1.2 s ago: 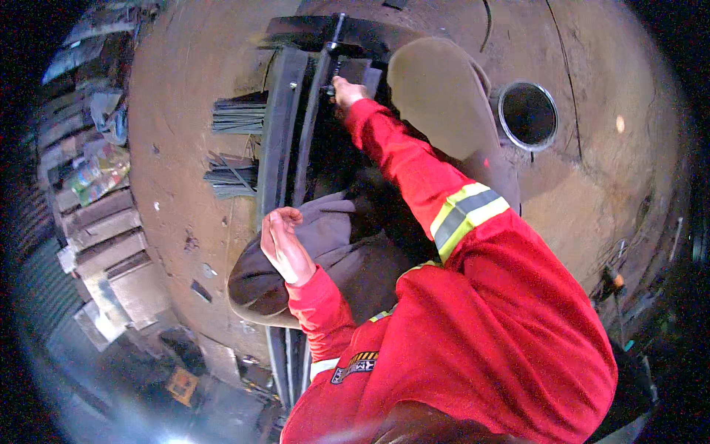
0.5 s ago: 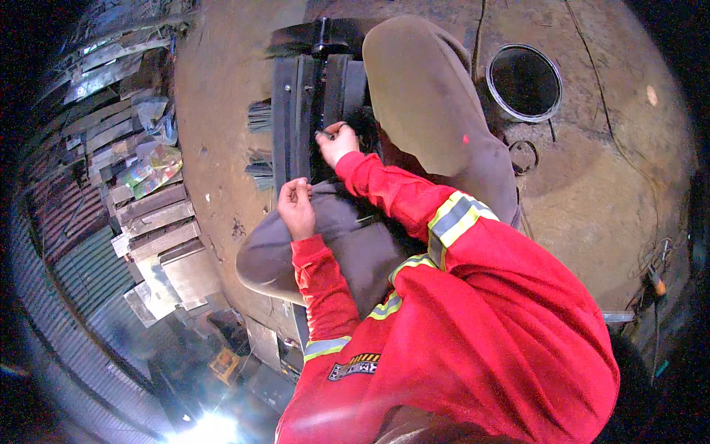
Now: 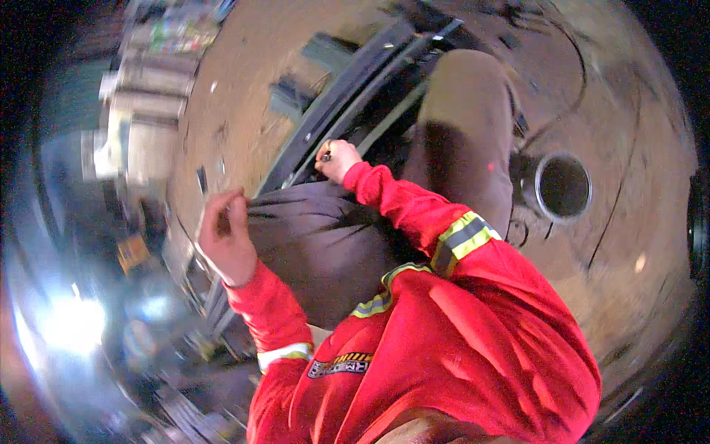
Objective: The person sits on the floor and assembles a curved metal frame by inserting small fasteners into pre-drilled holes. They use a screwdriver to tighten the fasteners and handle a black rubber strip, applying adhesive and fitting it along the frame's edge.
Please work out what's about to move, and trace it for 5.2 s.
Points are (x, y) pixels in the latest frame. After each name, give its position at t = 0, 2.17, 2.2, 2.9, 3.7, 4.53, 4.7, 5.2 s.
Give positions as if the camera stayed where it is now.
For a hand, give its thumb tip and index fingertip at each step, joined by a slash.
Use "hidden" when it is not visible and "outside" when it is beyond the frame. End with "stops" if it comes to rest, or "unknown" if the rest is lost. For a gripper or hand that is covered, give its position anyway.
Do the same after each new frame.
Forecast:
teal-handled screwdriver: hidden (288, 188) (288, 188) (288, 188) (288, 188) (230, 197) (240, 175) (263, 159)
small black socket: (326, 158) hidden hidden hidden (282, 195) hidden hidden hidden
left hand: (237, 197)/(237, 193) (291, 170)/(293, 172) (289, 170)/(291, 173) (278, 163)/(279, 162) (300, 188)/(294, 179) (223, 184)/(228, 186) (231, 161)/(235, 162) (258, 141)/(261, 141)
right hand: (317, 164)/(321, 160) (354, 166)/(350, 159) (350, 167)/(346, 159) (343, 196)/(333, 186) (287, 203)/(281, 190) (330, 174)/(325, 159) (360, 143)/(349, 135) (355, 154)/(347, 147)

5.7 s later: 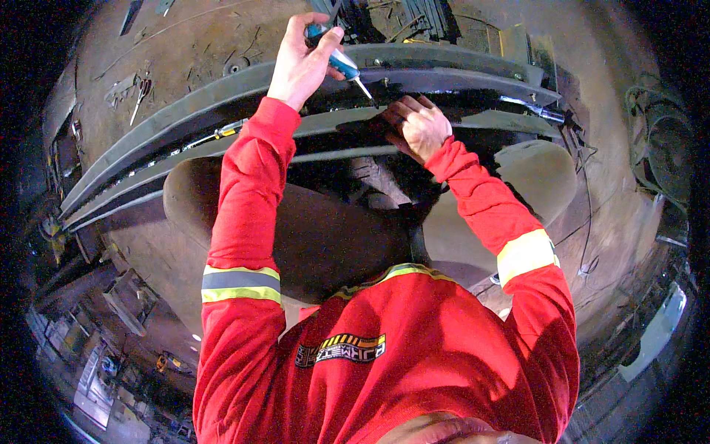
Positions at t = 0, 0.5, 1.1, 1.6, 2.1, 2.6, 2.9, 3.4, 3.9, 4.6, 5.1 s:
teal-handled screwdriver: (344, 64) (352, 67) (361, 66) (374, 70) (378, 72) (382, 80) (384, 85) (383, 90) (383, 94) (388, 70) (379, 72)
left hand: (339, 30)/(327, 23) (351, 33)/(338, 27) (360, 31)/(346, 26) (374, 35)/(363, 17) (383, 41)/(370, 23) (390, 48)/(380, 28) (387, 46)/(372, 27) (388, 59)/(372, 43) (387, 52)/(357, 35) (395, 74)/(360, 45) (384, 54)/(375, 64)
right hand: (392, 132)/(389, 115) (390, 132)/(389, 115) (392, 130)/(392, 114) (391, 130)/(390, 115) (391, 127)/(392, 114) (389, 126)/(388, 112) (394, 123)/(390, 111) (389, 99)/(387, 97) (399, 113)/(392, 96) (386, 127)/(381, 95) (386, 123)/(382, 96)

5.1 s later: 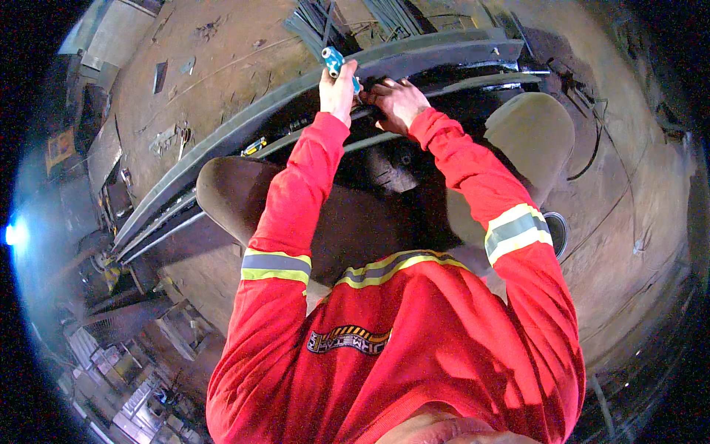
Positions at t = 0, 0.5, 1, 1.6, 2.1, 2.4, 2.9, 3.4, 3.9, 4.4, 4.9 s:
teal-handled screwdriver: (341, 70) (345, 67) (342, 53) (269, 44) (353, 40) (399, 47) (419, 24) (445, 32) (476, 36) (481, 38) (487, 41)
left hand: (350, 59)/(349, 70) (346, 54)/(355, 71) (338, 50)/(354, 69) (257, 24)/(261, 29) (345, 25)/(343, 26) (392, 32)/(393, 34) (403, 5)/outside (436, 16)/(417, 4) (471, 24)/(457, 7) (478, 23)/(463, 9) (483, 27)/(469, 8)
right hand: (377, 118)/(367, 96) (382, 122)/(371, 101) (378, 119)/(376, 105) (376, 116)/(368, 103) (404, 79)/(416, 90) (441, 81)/(441, 85) (523, 94)/(515, 82) (507, 98)/(500, 82) stops

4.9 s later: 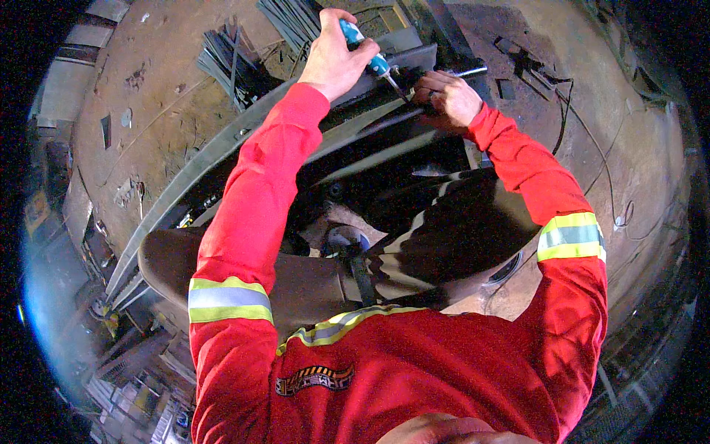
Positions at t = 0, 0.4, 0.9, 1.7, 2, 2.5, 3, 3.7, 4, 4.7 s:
teal-handled screwdriver: (376, 62) (399, 59) (392, 64) (382, 37) (389, 32) outside (226, 89) (187, 215) stops
left hand: (372, 41)/(350, 19) (409, 38)/(384, 12) (403, 66)/(382, 37) (399, 89)/(411, 82) (403, 93)/(408, 82) outside (202, 189)/(198, 182) (203, 185)/(200, 169) (204, 197)/(200, 187) (187, 178)/(184, 167)
right hand: (426, 111)/(419, 96) (428, 104)/(412, 87) (440, 78)/(439, 71) (413, 115)/(420, 115) (410, 112)/(414, 110) (397, 101)/(400, 102) (405, 95)/(398, 98) (260, 223)/(303, 215) (197, 404)/(197, 385) (231, 436)/(234, 428)

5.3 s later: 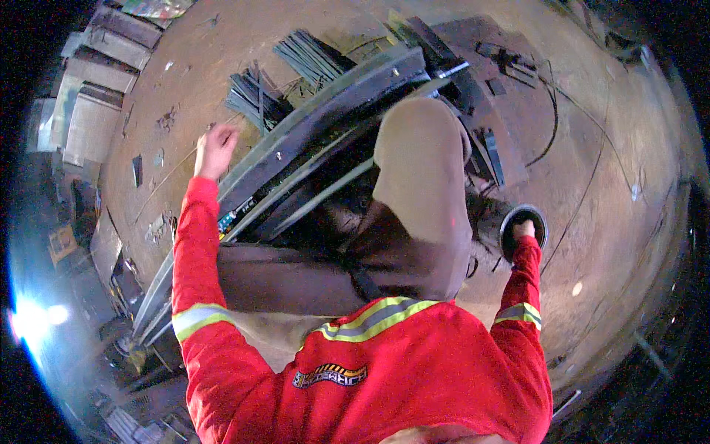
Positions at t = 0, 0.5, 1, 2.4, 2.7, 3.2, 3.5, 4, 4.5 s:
flat black strip: hidden hidden hidden (298, 59) (296, 53) (257, 79) (245, 126) (269, 144) (251, 122)
left hand: (234, 134)/(234, 130) (315, 74)/(316, 71) (330, 75)/(318, 72) (316, 72)/(308, 75) (303, 69)/(304, 69) (228, 126)/(228, 127) (224, 177)/(220, 174) (235, 176)/(231, 174) (212, 185)/(210, 176)
right hand: (516, 223)/(519, 226) (511, 251)/(512, 255) (512, 263)/(513, 269) (510, 262)/(509, 267) (508, 254)/(508, 259) (515, 232)/(512, 235) (534, 214)/(530, 217) (511, 124)/(502, 103) (324, 59)/(323, 66)

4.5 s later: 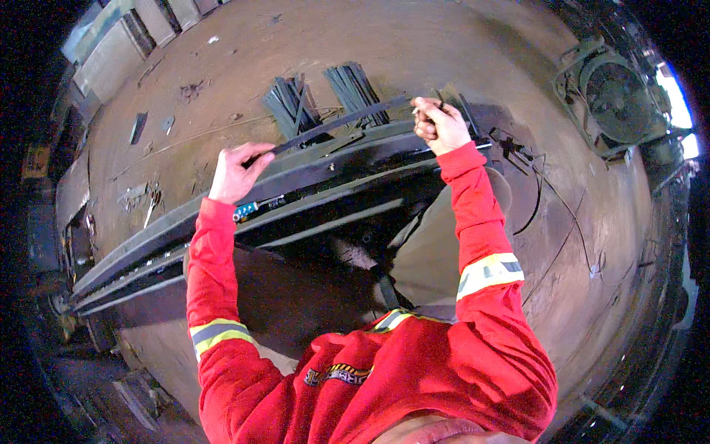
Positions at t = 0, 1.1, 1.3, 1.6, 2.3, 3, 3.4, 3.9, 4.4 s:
flat black strip: (342, 120) (342, 129) (351, 135) (351, 131) (279, 60) (234, 67) (250, 61) (340, 51) (375, 101)
small silver bolt: (416, 110) (401, 106) (412, 114) (413, 107) hidden hidden hidden (400, 2) hidden
left hand: (270, 158)/(271, 150) (286, 160)/(284, 154) (294, 163)/(293, 156) (296, 160)/(294, 156) (255, 112)/(262, 117) (220, 105)/(233, 107) (236, 106)/(243, 106) (279, 121)/(281, 121) (313, 141)/(310, 131)
right hand: (421, 102)/(417, 106) (409, 110)/(391, 106) (412, 114)/(391, 108) (415, 113)/(400, 105) (349, 117)/(350, 97) (260, 137)/(259, 118) (268, 136)/(261, 118) outside (452, 73)/(446, 65)

